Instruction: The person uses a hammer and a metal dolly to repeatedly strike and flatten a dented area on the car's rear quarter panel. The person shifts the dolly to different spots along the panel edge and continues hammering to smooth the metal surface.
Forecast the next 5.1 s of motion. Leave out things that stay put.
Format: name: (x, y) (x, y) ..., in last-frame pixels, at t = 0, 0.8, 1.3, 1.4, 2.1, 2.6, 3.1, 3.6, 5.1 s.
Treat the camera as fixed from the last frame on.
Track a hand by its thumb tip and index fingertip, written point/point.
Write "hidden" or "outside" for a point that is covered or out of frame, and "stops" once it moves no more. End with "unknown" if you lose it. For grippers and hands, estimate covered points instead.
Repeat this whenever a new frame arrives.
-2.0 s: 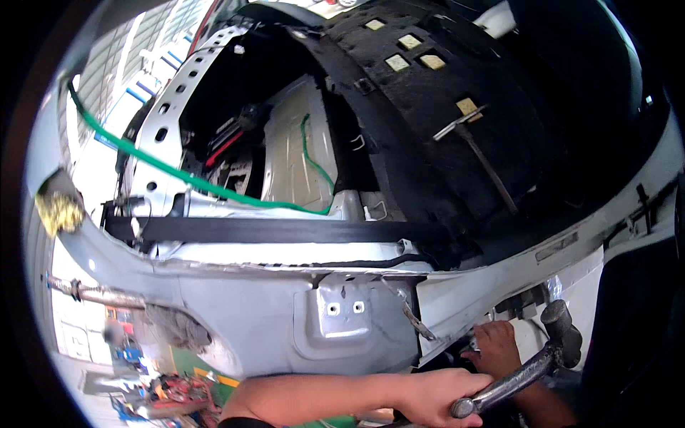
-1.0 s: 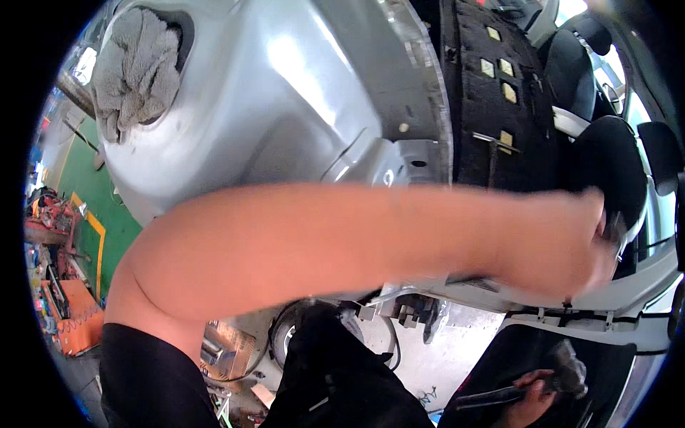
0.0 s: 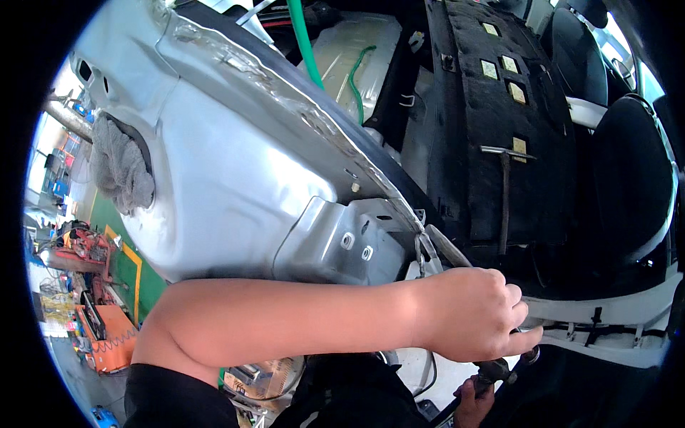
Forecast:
ball-peen hammer with metal handle: (481, 385) (490, 370) (489, 370) (489, 370) (521, 354) (562, 332) (558, 326) (584, 320) (557, 352)
steel chisel with mushroomed head: (487, 294) (494, 273) (493, 271) (493, 270) (506, 246) (501, 244) (500, 240) (497, 243) (488, 261)
left hand: (502, 336)/(518, 324) (515, 302)/(534, 280) (517, 300)/(542, 280) (517, 299)/(543, 280) (513, 265)/(538, 233) (511, 266)/(536, 236) (512, 261)/(529, 232) (511, 264)/(525, 239) (509, 291)/(500, 276)
right hand: (466, 383)/(472, 379) (476, 369)/(480, 367) unknown

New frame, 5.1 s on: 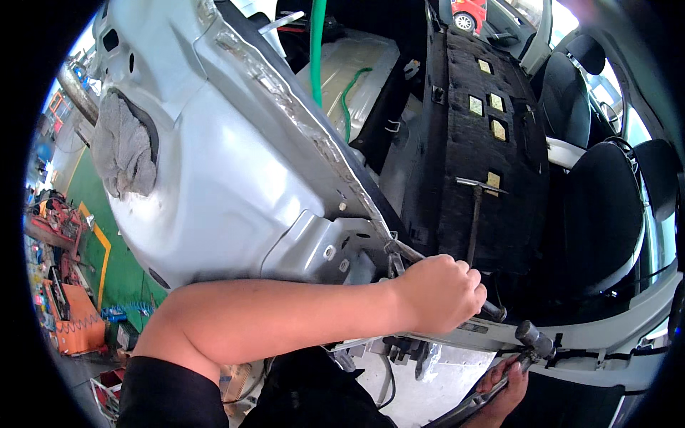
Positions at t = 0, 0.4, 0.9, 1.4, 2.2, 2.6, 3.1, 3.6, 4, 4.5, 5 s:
ball-peen hammer with metal handle: (516, 369) (507, 379) (493, 368) (493, 371) (438, 409) (414, 405) (405, 389) (417, 381) (423, 380) (443, 385) (457, 390)
steel chisel with mushroomed head: (452, 282) (453, 285) (447, 287) (442, 289) (426, 303) (405, 307) (407, 299) (407, 300) (413, 302) (421, 299) (424, 298)
left hand: (470, 311)/(462, 296) (474, 312)/(466, 300) (465, 311)/(460, 300) (454, 311)/(452, 301) (429, 331)/(432, 318) (406, 336)/(407, 325) (412, 329)/(411, 319) (413, 329)/(413, 319) (419, 326)/(420, 317) (429, 321)/(428, 313) (429, 316)/(431, 311)
right hand: (519, 362)/(512, 359) (511, 372)/(504, 364) (497, 359)/(495, 356) (488, 364)/(489, 360) (436, 404)/(434, 398) (412, 401)/(410, 392) (420, 394)/(414, 387) (417, 381)/(412, 377) (421, 377)/(416, 375) (444, 379)/(440, 376) (460, 383)/(455, 381)

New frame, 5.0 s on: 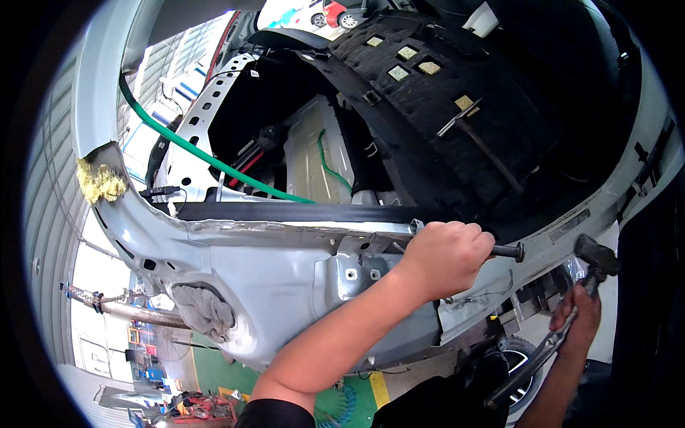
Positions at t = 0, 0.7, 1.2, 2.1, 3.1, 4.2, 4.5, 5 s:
ball-peen hammer with metal handle: (582, 294) (595, 299) (600, 343) (617, 326) (610, 322) (598, 319) (590, 316) (588, 307)
steel chisel with mushroomed head: (460, 247) (480, 282) (483, 257) (485, 200) (402, 126) (482, 206) (466, 200) (438, 166)
left hand: (481, 256)/(475, 252) (504, 298)/(506, 289) (515, 276)/(517, 256) (536, 206)/(522, 173) (412, 123)/(431, 116) (527, 210)/(518, 173) (517, 195)/(496, 158) (458, 149)/(451, 142)
right hand: (578, 286)/(575, 287) (588, 292)/(587, 289) (585, 351)/(589, 351) (603, 350)/(611, 347) (598, 341)/(605, 332) (588, 339)/(601, 329) (575, 338)/(591, 327) (575, 330)/(584, 317)

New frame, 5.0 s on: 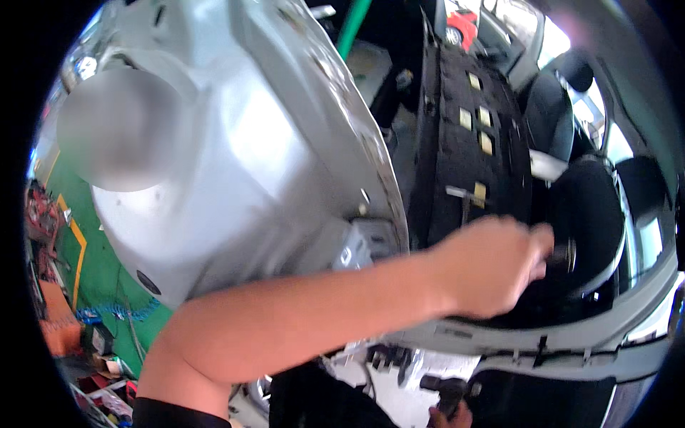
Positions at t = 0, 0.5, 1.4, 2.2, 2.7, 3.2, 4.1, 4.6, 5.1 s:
ball-peen hammer with metal handle: (447, 402) (533, 390) (524, 382) (469, 392) (455, 378) (456, 370) (441, 381) (395, 411) outside
steel chisel with mushroomed head: (508, 258) (522, 244) (514, 212) (464, 311) (448, 321) (456, 334) (473, 341) (506, 287) (480, 326)
left hand: (538, 271)/(532, 258) (551, 266)/(536, 263) (551, 223)/(531, 225) (489, 340)/(494, 328) (470, 353)/(485, 339) (473, 363)/(483, 342) (476, 373)/(499, 337) (502, 310)/(512, 282) (500, 346)/(504, 330)
right hand: (429, 411)/(440, 407) (522, 387)/(522, 380) (512, 381)/(513, 374) (455, 393)/(461, 389) (438, 385)/(447, 378) (437, 377)/(442, 375) (424, 388)/(432, 384) (382, 416)/(393, 418) outside

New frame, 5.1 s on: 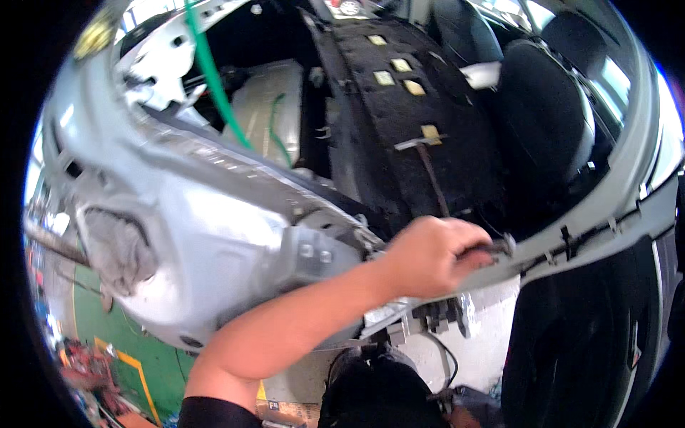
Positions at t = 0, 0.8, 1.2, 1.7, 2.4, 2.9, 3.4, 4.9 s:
ball-peen hammer with metal handle: (446, 407) (448, 415) (443, 403) (448, 398) (521, 366) (576, 254) (613, 239) (637, 266)
steel chisel with mushroomed head: (455, 253) (370, 184) (385, 189) (398, 225) (410, 212) (403, 210) (394, 205) (399, 192)
left hand: (483, 261)/(483, 245) (391, 196)/(388, 182) (381, 213)/(392, 199) (380, 224)/(412, 224) (408, 232)/(409, 213) (395, 229)/(404, 217) (383, 222)/(392, 217) (386, 213)/(392, 209)
right hand: (438, 413)/(446, 403) (436, 427)/(444, 421) (435, 416)/(442, 412) (440, 411)/(448, 406) (493, 370)/(507, 359) (535, 280)/(558, 253) (555, 261)/(576, 236) (594, 166)/(602, 141)

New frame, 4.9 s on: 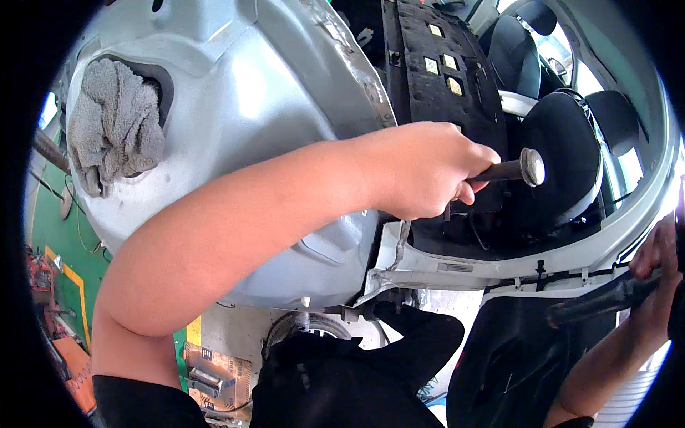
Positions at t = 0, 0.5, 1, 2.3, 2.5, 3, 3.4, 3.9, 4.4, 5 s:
ball-peen hammer with metal handle: (640, 285) (640, 290) (667, 263) (612, 294) (618, 269) (581, 120) (528, 91) (595, 91) (629, 211) (607, 223)
steel chisel with mushroomed head: (476, 172) (471, 177) (466, 179) (391, 159) (392, 157) (406, 157) (411, 167) (414, 168) (397, 172) (411, 169)
left hand: (456, 186)/(464, 184) (448, 185)/(459, 186) (442, 193)/(451, 193) (408, 173)/(405, 170) (405, 175)/(402, 170) (419, 170)/(410, 169) (416, 177)/(411, 172) (418, 182)/(411, 178) (412, 178)/(402, 172) (419, 175)/(412, 171)
right hand: (632, 215)/(639, 204) (638, 223)/(641, 205) (635, 236)/(643, 218) (582, 297)/(594, 288) (583, 282)/(599, 261) (568, 165)/(576, 114) (520, 124)/(525, 73) (551, 143)/(561, 102) (597, 226)/(609, 210) (578, 241)/(592, 223)

